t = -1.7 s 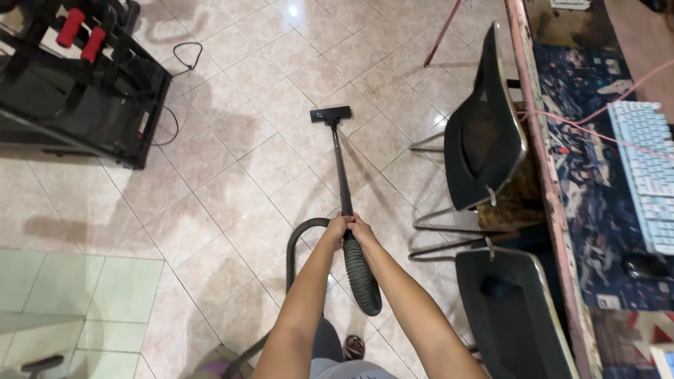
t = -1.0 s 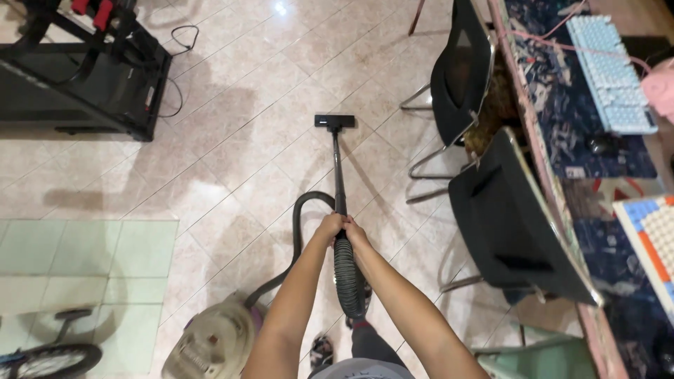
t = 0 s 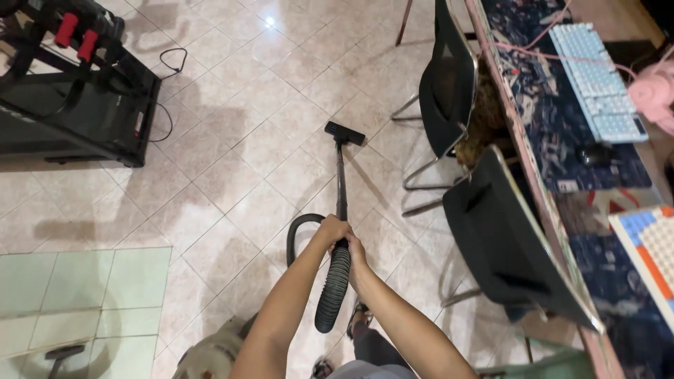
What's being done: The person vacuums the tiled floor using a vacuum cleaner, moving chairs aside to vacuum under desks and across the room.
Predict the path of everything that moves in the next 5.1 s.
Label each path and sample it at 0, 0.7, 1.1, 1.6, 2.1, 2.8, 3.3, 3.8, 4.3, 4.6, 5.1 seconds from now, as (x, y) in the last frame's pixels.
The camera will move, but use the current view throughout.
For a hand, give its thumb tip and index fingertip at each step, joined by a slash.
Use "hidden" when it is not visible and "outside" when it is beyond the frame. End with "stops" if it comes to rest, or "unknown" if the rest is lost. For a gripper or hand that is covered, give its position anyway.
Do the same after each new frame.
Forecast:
black vacuum cleaner wand with hose: (341, 193) (353, 119) (357, 84) (348, 53) (341, 76) (337, 132) (330, 138) (311, 73) (313, 25) (317, 3) outside
left hand: (350, 229)/(343, 230) (360, 147)/(354, 149) (362, 109)/(359, 111) (352, 72)/(353, 74) (343, 96)/(342, 99) (342, 158)/(344, 156) (338, 161)/(337, 160) (319, 92)/(322, 96) (319, 47)/(318, 53) (324, 22)/(322, 27) (319, 2)/(318, 7)
right hand: (345, 231)/(338, 230) (355, 153)/(349, 154) (357, 111)/(354, 112) (347, 76)/(348, 73) (340, 97)/(344, 95) (338, 160)/(337, 154) (335, 168)/(338, 159) (316, 98)/(325, 93) (317, 51)/(317, 47) (323, 24)/(321, 26) (315, 3)/(314, 2)

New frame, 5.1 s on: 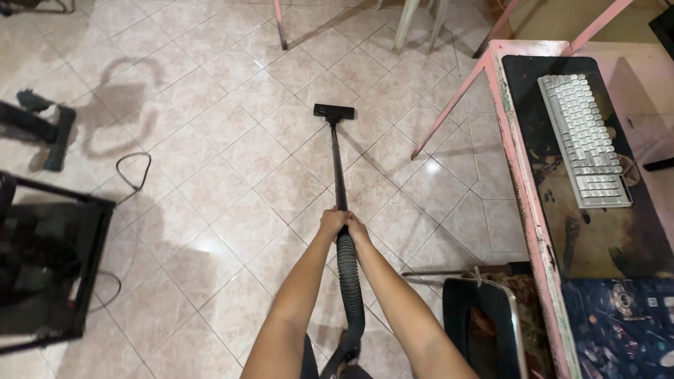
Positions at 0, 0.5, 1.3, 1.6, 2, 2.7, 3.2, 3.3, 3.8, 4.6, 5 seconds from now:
black vacuum cleaner wand with hose: (339, 183) (315, 153) (314, 167) (301, 196) (284, 221) (296, 174) (323, 127) (332, 118) (371, 85) (419, 65) (411, 52)
left hand: (348, 214)/(345, 212) (319, 187)/(319, 182) (319, 204)/(318, 200) (302, 232)/(301, 229) (270, 261)/(273, 253) (285, 201)/(291, 201) (306, 148)/(308, 146) (314, 139)/(316, 134) (354, 101)/(354, 106) (393, 77)/(397, 76) (388, 58)/(393, 59)
right hand: (343, 216)/(341, 207) (313, 191)/(316, 184) (318, 212)/(321, 203) (301, 237)/(301, 228) (278, 265)/(278, 257) (276, 204)/(282, 198) (302, 151)/(304, 147) (311, 144)/(312, 139) (347, 102)/(349, 99) (388, 80)/(391, 78) (385, 65)/(387, 63)

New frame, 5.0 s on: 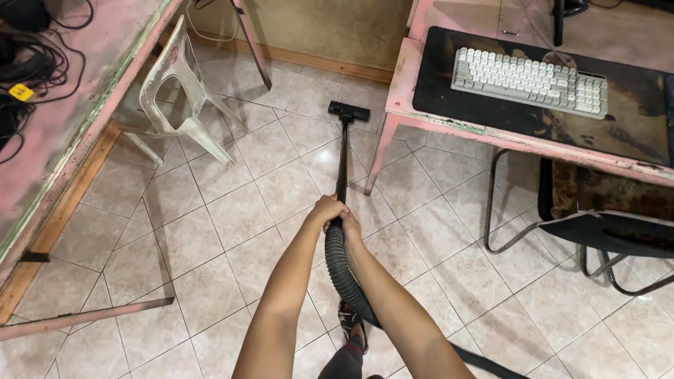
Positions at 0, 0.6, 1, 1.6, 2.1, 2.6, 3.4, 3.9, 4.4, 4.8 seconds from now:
black vacuum cleaner wand with hose: (342, 177) (328, 229) (331, 200) (346, 132) (347, 122) (327, 175) (276, 288) (279, 262) (301, 177) (307, 121)
left hand: (347, 210)/(335, 198) (331, 266)/(326, 261) (335, 230)/(334, 226) (346, 159)/(346, 159) (350, 148)/(349, 144) (334, 199)/(334, 194) (286, 319)/(286, 310) (291, 291)/(291, 283) (309, 201)/(309, 199) (314, 145)/(311, 143)
right hand: (340, 211)/(335, 206) (328, 264)/(320, 264) (328, 234)/(324, 229) (340, 163)/(338, 161) (342, 152)/(341, 149) (326, 204)/(322, 202) (278, 326)/(274, 321) (277, 300)/(276, 295) (298, 205)/(297, 204) (305, 146)/(303, 147)

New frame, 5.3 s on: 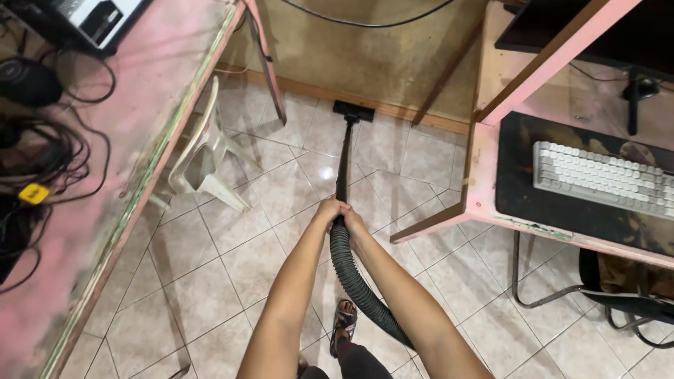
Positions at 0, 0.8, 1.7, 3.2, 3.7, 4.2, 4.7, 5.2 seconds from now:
black vacuum cleaner wand with hose: (342, 177) (292, 234) (288, 171) (281, 227) (266, 288) (272, 296) (275, 233) (265, 186)
white plastic chair: (202, 158) (202, 158) (202, 158) (163, 255) (111, 330) stops
left hand: (348, 205)/(345, 202) (299, 258)/(288, 244) (280, 176)/(265, 168) (165, 301)/(160, 298) (129, 369)/(106, 359) (299, 300)/(307, 304) (291, 246)/(294, 248) (282, 200)/(285, 200)
right hand: (341, 208)/(338, 206) (286, 270)/(284, 266) (288, 195)/(287, 204) (277, 250)/(281, 252) (266, 313)/(269, 314) (287, 359)/(288, 349) (288, 272)/(286, 263) (278, 217)/(274, 209)

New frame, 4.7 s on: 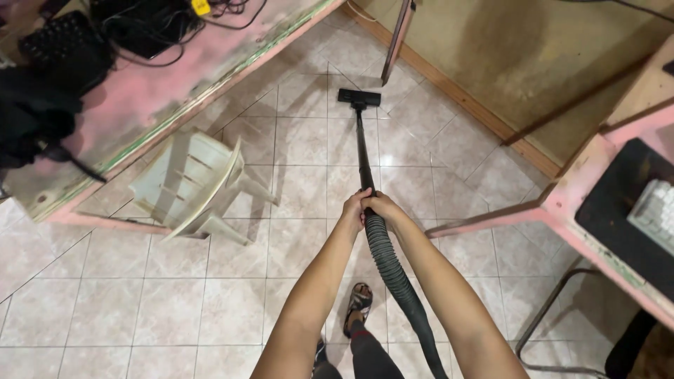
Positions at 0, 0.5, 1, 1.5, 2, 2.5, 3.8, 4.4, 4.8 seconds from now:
black vacuum cleaner wand with hose: (364, 168) (375, 124) (371, 98) (360, 73) (348, 80) (337, 133) (346, 61) (343, 58) (337, 76)
left hand: (369, 189)/(370, 192) (381, 145)/(381, 148) (378, 126)/(374, 127) (365, 98)/(355, 94) (350, 101)/(346, 100) (338, 154)/(337, 153) (347, 75)/(352, 77) (347, 72)/(352, 71) (342, 97)/(346, 97)
right hand: (363, 204)/(361, 198) (377, 154)/(373, 147) (371, 131)/(368, 127) (360, 104)/(356, 105) (343, 108)/(342, 103) (335, 163)/(335, 157) (349, 87)/(357, 73) (349, 80)/(347, 74) (342, 98)/(343, 92)

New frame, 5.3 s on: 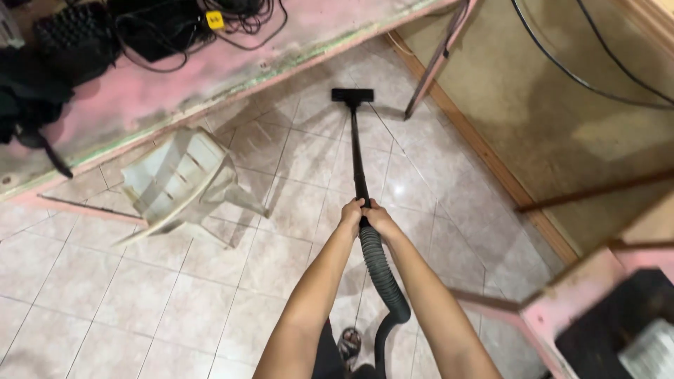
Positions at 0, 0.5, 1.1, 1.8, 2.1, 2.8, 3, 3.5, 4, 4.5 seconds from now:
black vacuum cleaner wand with hose: (359, 176) (356, 185) (331, 118) (320, 129) (325, 164) (330, 250) (322, 234) (294, 151) (287, 136) (286, 177)
left hand: (362, 197)/(367, 197) (358, 206)/(367, 208) (331, 133)/(338, 132) (325, 143)/(326, 143) (333, 183)/(336, 181) (339, 271)/(350, 270) (328, 251)/(339, 251) (304, 170)/(307, 166) (293, 146)/(293, 146) (299, 196)/(295, 195)
right hand: (363, 210)/(366, 198) (358, 219)/(357, 211) (332, 140)/(336, 133) (323, 151)/(323, 143) (332, 194)/(332, 185) (340, 293)/(341, 282) (328, 272)/(332, 261) (303, 177)/(303, 173) (292, 155)/(289, 150) (296, 209)/(294, 201)

